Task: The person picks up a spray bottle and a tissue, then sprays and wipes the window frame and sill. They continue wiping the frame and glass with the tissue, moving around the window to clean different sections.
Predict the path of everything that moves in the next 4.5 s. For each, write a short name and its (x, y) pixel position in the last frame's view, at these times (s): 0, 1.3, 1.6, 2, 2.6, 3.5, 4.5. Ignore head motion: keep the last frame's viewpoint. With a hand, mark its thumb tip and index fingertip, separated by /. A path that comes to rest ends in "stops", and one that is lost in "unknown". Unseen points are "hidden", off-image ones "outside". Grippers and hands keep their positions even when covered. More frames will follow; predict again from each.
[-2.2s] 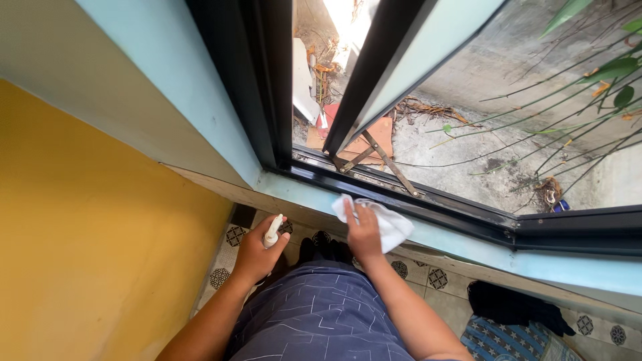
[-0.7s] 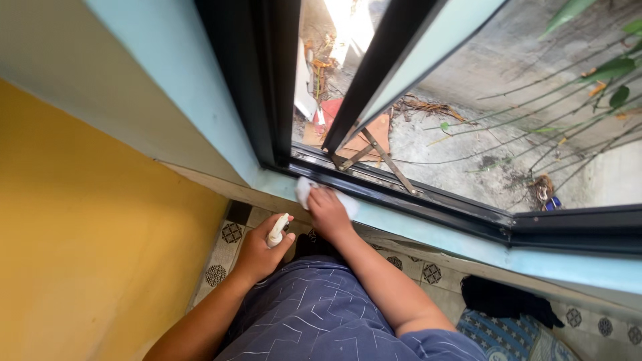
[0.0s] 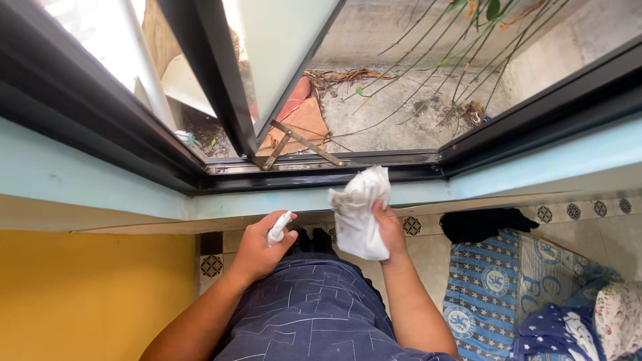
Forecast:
spray bottle with white trigger: (278, 231) (264, 232) (244, 239) (205, 263) (187, 276) (257, 229) (357, 228)
white tissue: (360, 213) (325, 192) (291, 190) (247, 166) (224, 196) (438, 198) (442, 194)
left hand: (293, 235)/(294, 219) (279, 228)/(272, 214) (257, 234)/(249, 229) (214, 254)/(209, 257) (200, 264)/(189, 257) (273, 228)/(269, 216) (371, 230)/(365, 219)
right hand: (378, 200)/(363, 190) (345, 178)/(326, 167) (303, 182)/(290, 179) (254, 183)/(247, 171) (209, 216)/(196, 204) (415, 199)/(417, 192) (431, 190)/(440, 187)

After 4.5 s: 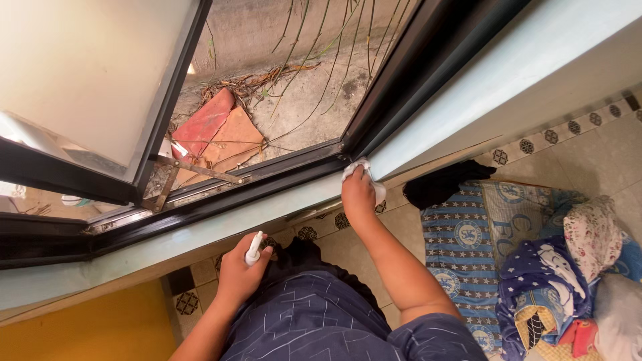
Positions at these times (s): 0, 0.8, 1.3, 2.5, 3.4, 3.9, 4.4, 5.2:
spray bottle with white trigger: (254, 251) (300, 209) (264, 212) (238, 232) (247, 224) (258, 224) (289, 214) (353, 164)
white tissue: (363, 178) (364, 180) (346, 185) (293, 182) (358, 154) (331, 182) (354, 204) (365, 232)
left hand: (269, 249)/(264, 237) (316, 209)/(311, 200) (282, 213)/(277, 201) (254, 233)/(252, 219) (265, 228)/(264, 212) (276, 230)/(275, 213) (309, 218)/(308, 202) (378, 155)/(367, 154)
right hand: (351, 177)/(360, 171) (352, 184)/(357, 172) (334, 194)/(332, 190) (293, 190)/(289, 182) (362, 156)/(371, 147) (364, 179)/(357, 169) (387, 197)/(375, 181) (392, 221)/(381, 210)

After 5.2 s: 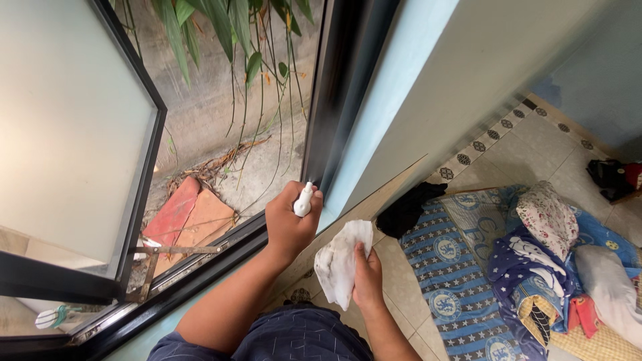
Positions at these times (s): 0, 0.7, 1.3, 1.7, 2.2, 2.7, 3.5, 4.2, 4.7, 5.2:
spray bottle with white trigger: (303, 202) (312, 159) (247, 249) (243, 256) (252, 190) (230, 143) (294, 174) outside outside (266, 189)
white tissue: (341, 261) (334, 252) (345, 179) (327, 178) (355, 94) outside (336, 171) hidden hidden (339, 135)
left hand: (319, 190)/(311, 192) (341, 152)/(322, 135) (266, 242)/(259, 226) (261, 249)/(257, 235) (272, 187)/(270, 171) (267, 137)/(268, 100) (315, 179)/(317, 158) unknown
right hand: (360, 244)/(350, 238) (352, 237)/(343, 229) (322, 189)/(345, 178) (295, 186)/(320, 173) (313, 112)/(342, 83) outside (295, 179)/(316, 155) unknown

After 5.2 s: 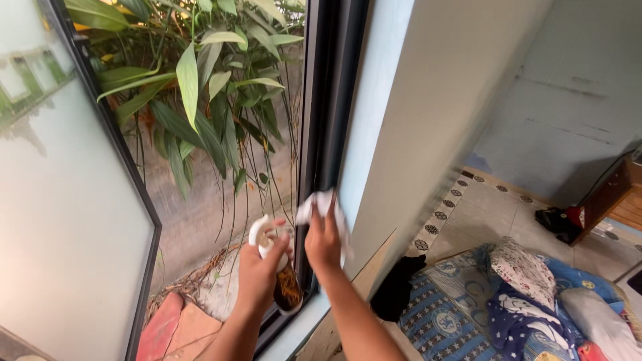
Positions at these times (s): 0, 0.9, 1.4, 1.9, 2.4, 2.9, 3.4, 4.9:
spray bottle with white trigger: (277, 266) (239, 323) (210, 286) (233, 271) (208, 289) (192, 292) (188, 292) (216, 205)
white tissue: (323, 215) (305, 207) (303, 151) (301, 175) (301, 257) (320, 139) (307, 236) (295, 166)
left hand: (285, 238)/(284, 224) (255, 303)/(248, 288) (230, 274)/(225, 259) (250, 262)/(249, 248) (226, 280)/(224, 268) (206, 277)/(204, 267) (200, 279)/(197, 269) (237, 203)/(237, 187)
right hand: (315, 218)/(311, 199) (299, 221)/(305, 208) (288, 161)/(291, 158) (291, 191)/(292, 177) (294, 268)/(296, 260) (308, 156)/(315, 134) (300, 246)/(306, 233) (283, 180)/(285, 161)

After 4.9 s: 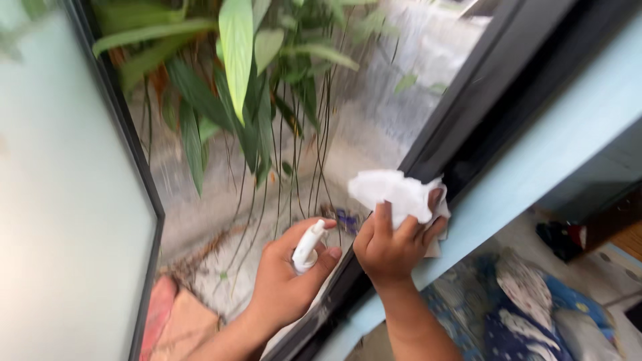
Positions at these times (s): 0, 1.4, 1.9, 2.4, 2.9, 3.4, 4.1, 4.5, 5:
spray bottle with white trigger: (307, 251) (315, 256) (324, 286) (314, 286) (328, 236) (362, 158) (333, 167) (297, 301) (297, 272)
white tissue: (399, 199) (381, 203) (366, 248) (445, 295) (423, 286) (421, 280) (423, 257) (373, 247) (473, 123)
left hand: (337, 252)/(334, 227) (347, 237)/(343, 213) (345, 291)/(342, 272) (337, 285)/(332, 275) (360, 230)/(352, 222) (398, 137)/(388, 139) (368, 164)/(358, 152) (315, 296)/(310, 282) (321, 268)/(316, 245)
right hand: (379, 213)/(389, 191) (363, 222)/(374, 194) (367, 265)/(368, 245) (443, 302)/(442, 290) (421, 294)/(421, 281) (420, 291)/(419, 277) (415, 268)/(415, 255) (355, 249)/(364, 237) (379, 179)/(434, 128)

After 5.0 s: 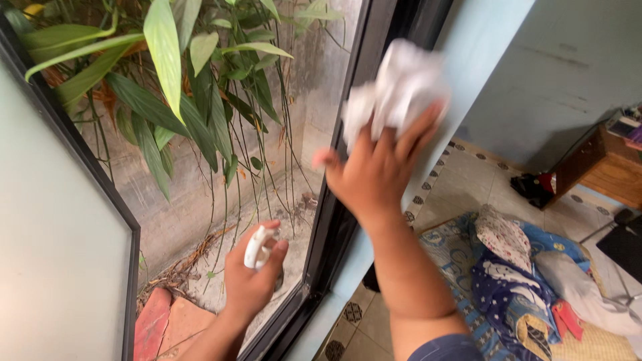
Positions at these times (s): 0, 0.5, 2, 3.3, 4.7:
spray bottle with white trigger: (261, 253) (281, 246) (284, 275) (279, 263) outside
white tissue: (398, 92) hidden (358, 23) (334, 212) outside
left hand: (283, 246)/(278, 225) (306, 243)/(301, 223) (303, 270)/(299, 253) (299, 259)/(294, 241) outside
right hand: (320, 156)/(368, 102) (369, 35)/outside (332, 63)/(366, 17) (309, 226)/(341, 198) unknown

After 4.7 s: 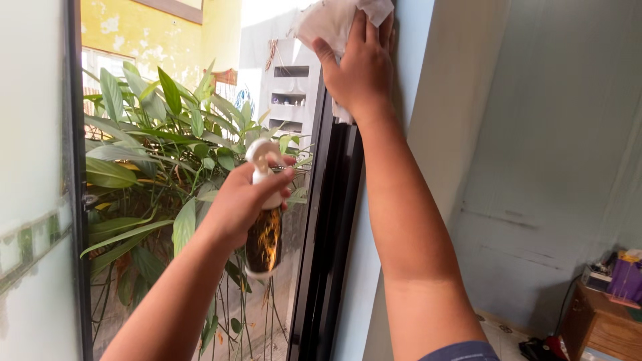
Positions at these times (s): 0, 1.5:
spray bottle with white trigger: (265, 206) outside
white tissue: (341, 35) outside
left hand: (290, 171)/(295, 164) outside
right hand: (318, 40)/(363, 7) outside

